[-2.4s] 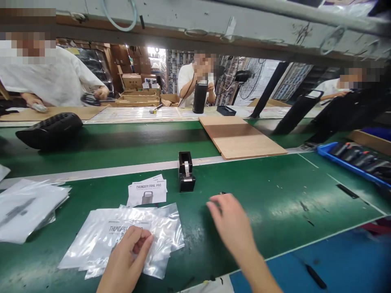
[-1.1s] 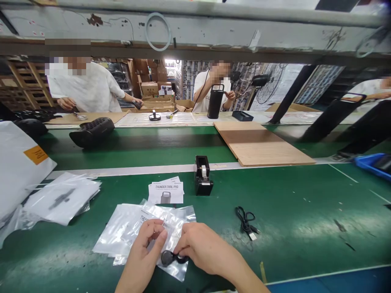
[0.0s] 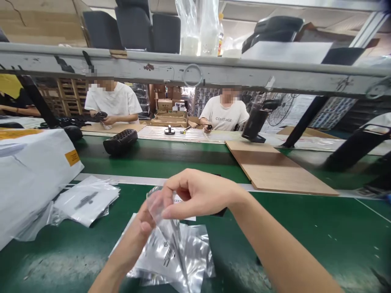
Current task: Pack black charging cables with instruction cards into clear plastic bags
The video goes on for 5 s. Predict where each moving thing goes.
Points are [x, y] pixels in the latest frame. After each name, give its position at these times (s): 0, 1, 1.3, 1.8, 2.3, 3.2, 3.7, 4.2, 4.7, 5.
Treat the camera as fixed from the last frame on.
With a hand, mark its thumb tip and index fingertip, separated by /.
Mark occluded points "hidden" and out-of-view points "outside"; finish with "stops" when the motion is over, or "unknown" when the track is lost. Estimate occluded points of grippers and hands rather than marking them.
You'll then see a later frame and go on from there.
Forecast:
coiled black charging cable: hidden [184, 251] [189, 245] [191, 251] [193, 251] [191, 262] hidden hidden hidden hidden
clear plastic bag with instruction card: [171, 240] [186, 252] [190, 251] [189, 251] [193, 245] [190, 238] hidden hidden hidden hidden
Thunder Trail Pro instruction card: [180, 208] [180, 208] [180, 208] [180, 208] [180, 208] [180, 208] [180, 208] [178, 209] [167, 231] [194, 244]
left hand: [148, 222]/[163, 198] [180, 229]/[180, 228] [180, 226]/[183, 223] [171, 216]/[176, 207] [186, 224]/[184, 234] [189, 226]/[186, 240] unknown
right hand: [166, 219]/[174, 219] [198, 226]/[194, 225] [203, 219]/[197, 226] [214, 225]/[202, 227] [222, 196]/[222, 203] [190, 225]/[198, 246] [197, 241]/[195, 244] [192, 220]/[188, 223] [183, 242]/[174, 237] [210, 242]/[203, 237]

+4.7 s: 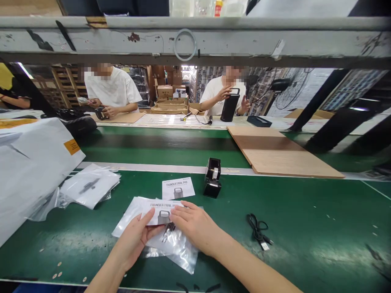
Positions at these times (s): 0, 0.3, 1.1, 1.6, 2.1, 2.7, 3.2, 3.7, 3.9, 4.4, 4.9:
coiled black charging cable: [258, 230] [258, 230] [258, 230] [258, 230] [258, 230] [258, 230] [256, 223] [193, 229] [191, 231] [174, 237] [133, 252]
Thunder Trail Pro instruction card: [164, 212] [189, 222] [213, 225] [207, 225] [200, 240] [191, 232] [167, 219] [167, 219] [167, 219] [163, 223] [156, 230]
clear plastic bag with printed warning: [171, 238] [171, 238] [173, 221] [170, 220] [166, 217] [171, 220] [181, 219] [176, 221] [176, 221] [166, 223] hidden
left hand: [155, 207]/[164, 207] [168, 208]/[181, 211] [177, 221]/[177, 231] [177, 223]/[176, 231] [177, 229]/[177, 231] [183, 231]/[184, 236] [185, 230]/[183, 235] [184, 228]/[185, 234] [183, 227]/[183, 233] [181, 215]/[182, 220] [142, 207]/[159, 184]
right hand: [178, 221]/[171, 218] [204, 222]/[198, 217] [224, 230]/[219, 224] [218, 230]/[213, 227] [213, 246]/[209, 247] [208, 236]/[208, 243] [243, 224]/[252, 216] [202, 238]/[199, 238] [206, 235]/[201, 239] [182, 218]/[175, 212] [149, 202]/[153, 203]

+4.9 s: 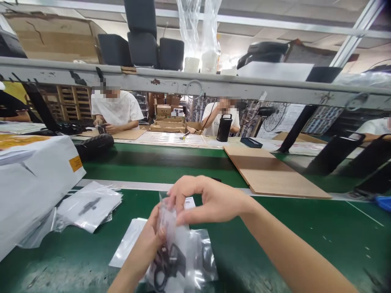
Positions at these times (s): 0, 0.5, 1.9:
coiled black charging cable: [165, 269] [184, 260] [192, 252]
Thunder Trail Pro instruction card: [175, 251] [188, 247] [191, 240]
clear plastic bag with printed warning: [173, 248] [186, 254] [192, 247]
left hand: [163, 227]/[171, 204] [177, 223]/[187, 231] [188, 226]/[184, 240]
right hand: [178, 221]/[181, 221] [212, 241]/[217, 240] [222, 200]/[220, 206]

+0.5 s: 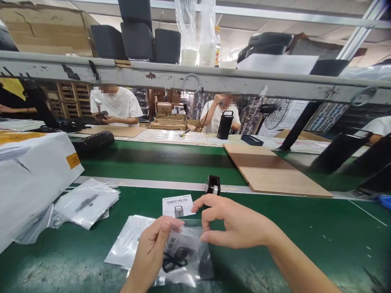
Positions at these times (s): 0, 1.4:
coiled black charging cable: [176, 259] [187, 250]
Thunder Trail Pro instruction card: [182, 246] [186, 238]
clear plastic bag with printed warning: [178, 252] [187, 245]
left hand: [171, 221]/[182, 229] [184, 224]/[179, 237]
right hand: [206, 240]/[211, 239] [220, 198]/[218, 204]

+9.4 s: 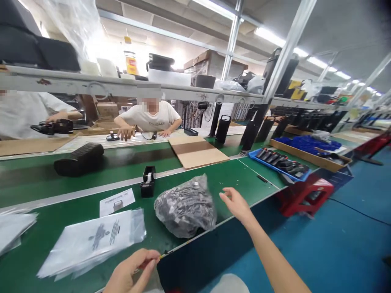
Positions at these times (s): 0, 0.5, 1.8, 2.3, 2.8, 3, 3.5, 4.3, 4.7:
knotted plastic bag of black cables: [186, 208] [172, 204] hidden hidden [171, 200] [173, 200] [174, 200] [176, 191] [178, 191]
left hand: [161, 264]/[166, 265] [135, 262]/[146, 241] unknown
right hand: [219, 194]/[217, 194] [198, 196]/[208, 195] unknown

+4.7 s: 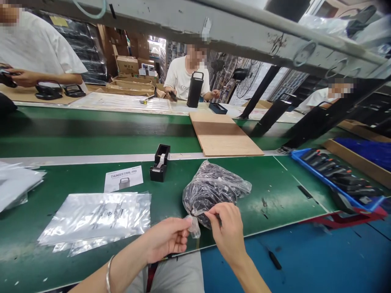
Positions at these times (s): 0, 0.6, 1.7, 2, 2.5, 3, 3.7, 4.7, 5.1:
left hand: [194, 216]/[189, 232] [182, 237]/[178, 256] [180, 224]/[187, 226] [185, 225]/[188, 230] [180, 226]/[182, 233] [184, 223]/[190, 224] [185, 229]/[187, 230] [181, 228]/[184, 232] [182, 236]/[186, 238]
right hand: [209, 212]/[210, 217] [194, 225]/[190, 232] [189, 229]/[187, 229] [191, 231]/[186, 233] [192, 226]/[189, 227] [188, 234]/[184, 234] [196, 234]/[191, 237] [190, 232]/[188, 236] [189, 225]/[187, 231]

